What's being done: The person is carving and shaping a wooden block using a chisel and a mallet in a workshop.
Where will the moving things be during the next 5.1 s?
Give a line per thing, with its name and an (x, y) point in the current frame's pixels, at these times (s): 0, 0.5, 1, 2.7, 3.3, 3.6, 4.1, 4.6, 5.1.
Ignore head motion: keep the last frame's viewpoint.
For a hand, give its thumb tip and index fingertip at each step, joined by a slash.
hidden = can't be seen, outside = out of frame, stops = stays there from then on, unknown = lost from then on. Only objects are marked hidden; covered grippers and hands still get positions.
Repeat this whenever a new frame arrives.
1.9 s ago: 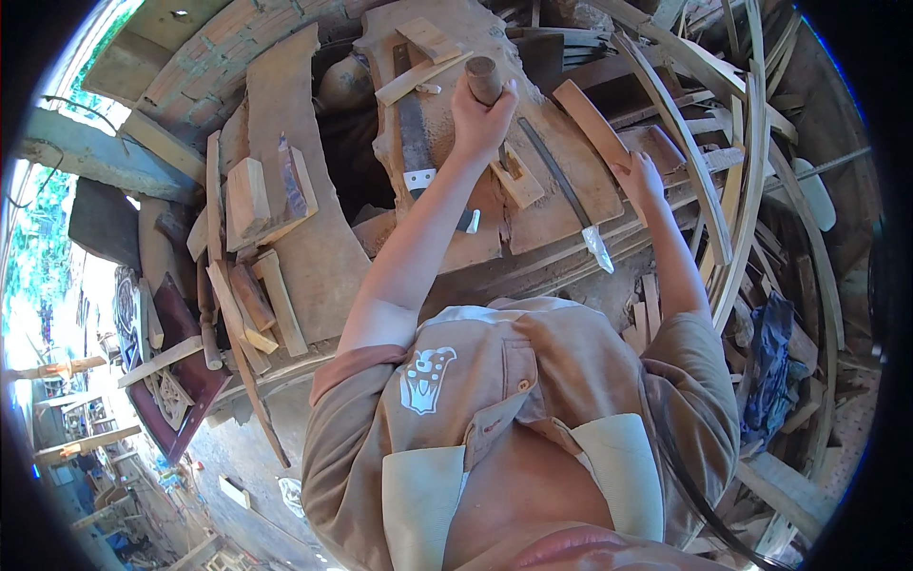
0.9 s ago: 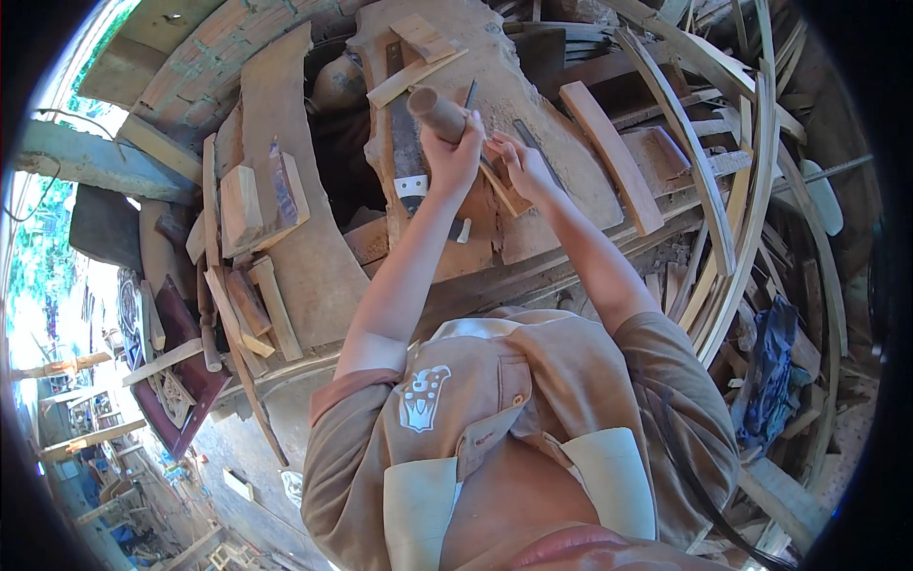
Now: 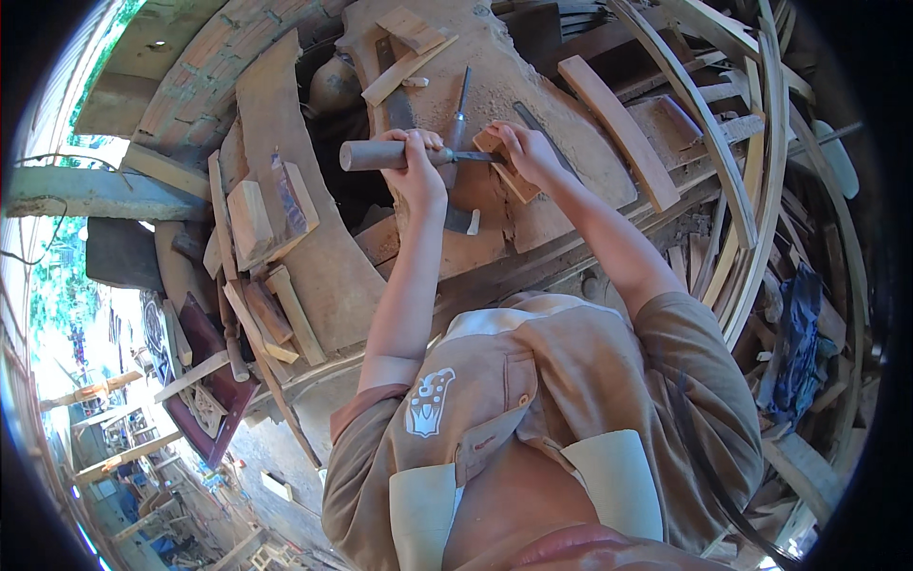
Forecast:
wide chisel with wooden handle: (417, 154) (468, 93) (488, 88) (491, 87) (493, 85) (489, 85) (492, 84) (498, 85) (489, 88)
thick curved reddish wooden batten: (622, 128) (622, 128) (622, 128) (635, 162) (618, 157) (624, 112) (631, 1) outside (576, 49)
left hand: (419, 130)/(406, 134) (496, 84)/(484, 86) (511, 88)/(496, 79) (513, 94)/(497, 80) (514, 92)/(501, 78) (512, 93)/(500, 80) (515, 92)/(501, 82) stops
right hand: (501, 129)/(493, 128) (500, 128)/(497, 124) (502, 130)/(497, 117) (652, 203)/(638, 209) (640, 221)/(645, 209) (661, 189)/(660, 171) (725, 151)/(720, 109) (710, 138)/(696, 83) (690, 135)/(690, 88)

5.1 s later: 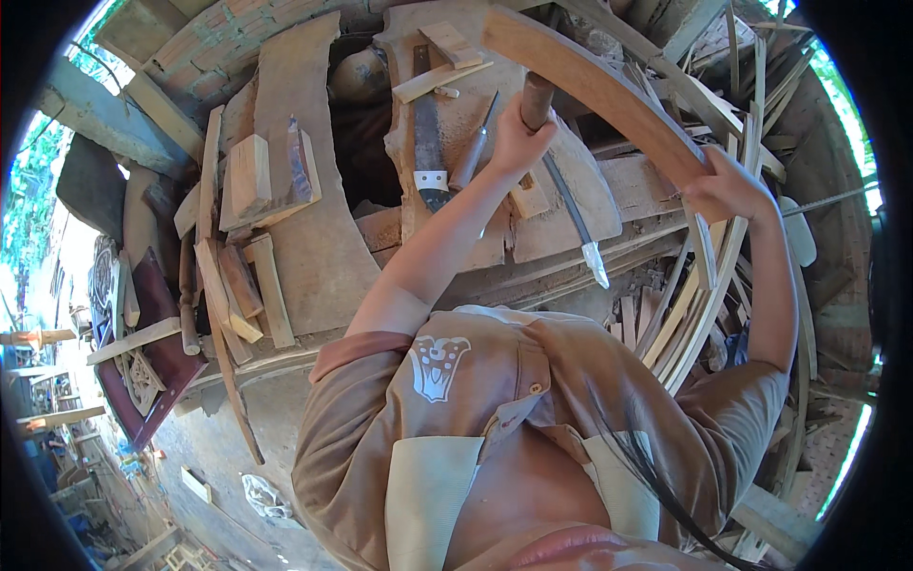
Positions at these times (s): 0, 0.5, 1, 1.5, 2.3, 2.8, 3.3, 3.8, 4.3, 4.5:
wide chisel with wooden handle: (534, 111) (523, 111) (516, 115) (481, 130) (462, 144) (460, 147) (455, 158) (434, 136) (447, 150) (462, 171)
thick curved reddish wooden batten: (616, 100) (654, 96) (566, 190) (550, 192) (548, 191) (554, 177) (543, 182) (566, 193) (622, 202) (631, 190)
left hand: (550, 124)/(542, 113) (539, 124)/(533, 112) (534, 115)/(527, 120) (499, 122)/(494, 125) (476, 132)/(469, 134) (473, 134)/(468, 136) (470, 145)/(462, 146) (396, 112)/(413, 121) (413, 133)/(429, 132) (447, 162)/(449, 158)
right hand: (687, 182)/(691, 149) (682, 178)/(687, 151) (586, 236)/(587, 239) (566, 252)/(572, 252) (565, 250)/(571, 250) (567, 242)/(574, 241) (559, 239)/(569, 240) (580, 241)/(574, 245) (618, 244)/(613, 247) (632, 242)/(635, 242)

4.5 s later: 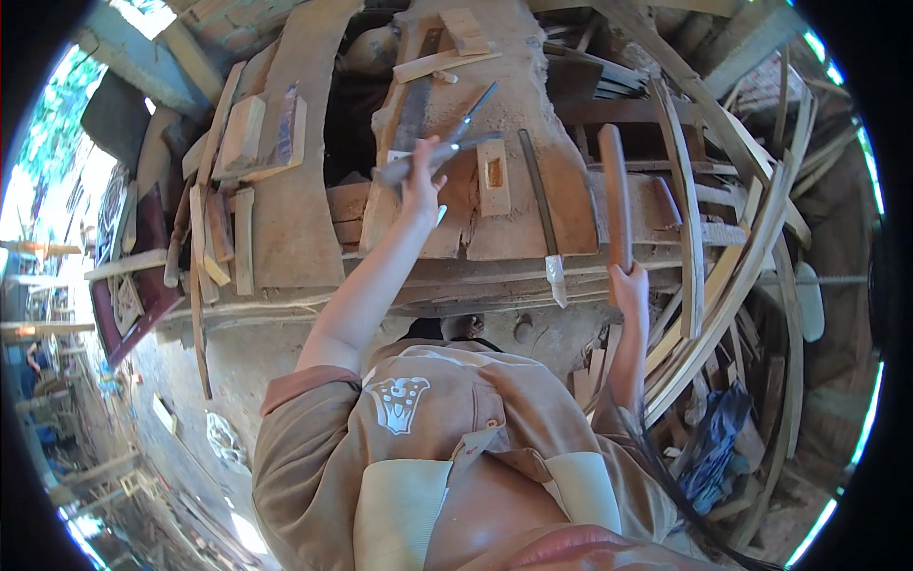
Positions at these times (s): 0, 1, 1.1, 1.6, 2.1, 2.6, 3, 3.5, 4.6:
wide chisel with wooden handle: (432, 156) (485, 169) (484, 173) (489, 174) (499, 179) stops
thick curved reddish wooden batten: (618, 207) (614, 188) stops
small dark reddish wood pieces: (663, 203) (667, 202) (665, 201) (659, 185) (594, 174) (497, 168) (405, 199) (299, 252) (227, 269)
left hand: (418, 144)/(428, 141) (468, 180)/(494, 161) (467, 181)/(495, 164) (475, 178)/(498, 164) (513, 180)/(492, 148) (507, 180)/(495, 179) (421, 200)/(405, 176) (318, 221)/(290, 198) (235, 253)/(250, 246)
right hand: (613, 264)/(619, 266) (661, 220)/(679, 210) (664, 220)/(678, 209) (662, 197)/(668, 189) (606, 190)/(607, 179) (524, 190)/(522, 174) (446, 223)/(424, 202) (311, 265)/(306, 234) (258, 264)/(247, 241)

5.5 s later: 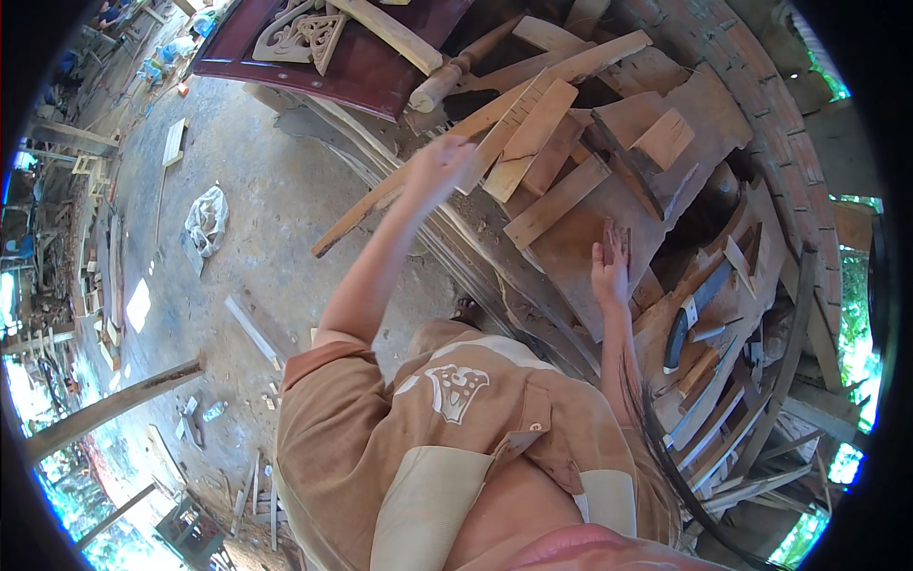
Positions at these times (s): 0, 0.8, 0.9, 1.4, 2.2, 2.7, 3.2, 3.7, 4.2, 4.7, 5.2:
small dark reddish wood pieces: (616, 243) (607, 246) (606, 245) (608, 245) (615, 240) (708, 353) (699, 418) (691, 451) (723, 452) (728, 420) (723, 432)
long curved pale wooden plank: (454, 138) (454, 120) (451, 116) (446, 104) (510, 61) (639, 244) (665, 301) (691, 338) (690, 367) (727, 373) (725, 402)
left hand: (472, 153)/(465, 145) (396, 179)/(373, 170) (392, 174)/(370, 164) (383, 160)/(362, 146) (353, 135)/(333, 105) (452, 178)/(475, 136) (540, 201)/(569, 165) (632, 233)/(657, 205) (665, 359)/(693, 310) (733, 333)/(793, 308) (762, 463)/(800, 382)
right hand: (593, 244)/(608, 219) (579, 249)/(596, 224) (580, 249)/(597, 224) (583, 248)/(599, 222) (606, 247)/(612, 225) (709, 360)/(714, 342) (699, 425)/(704, 412) (691, 457)/(692, 447) (714, 453)/(723, 448) (703, 418)/(734, 415) (701, 427)/(727, 429)

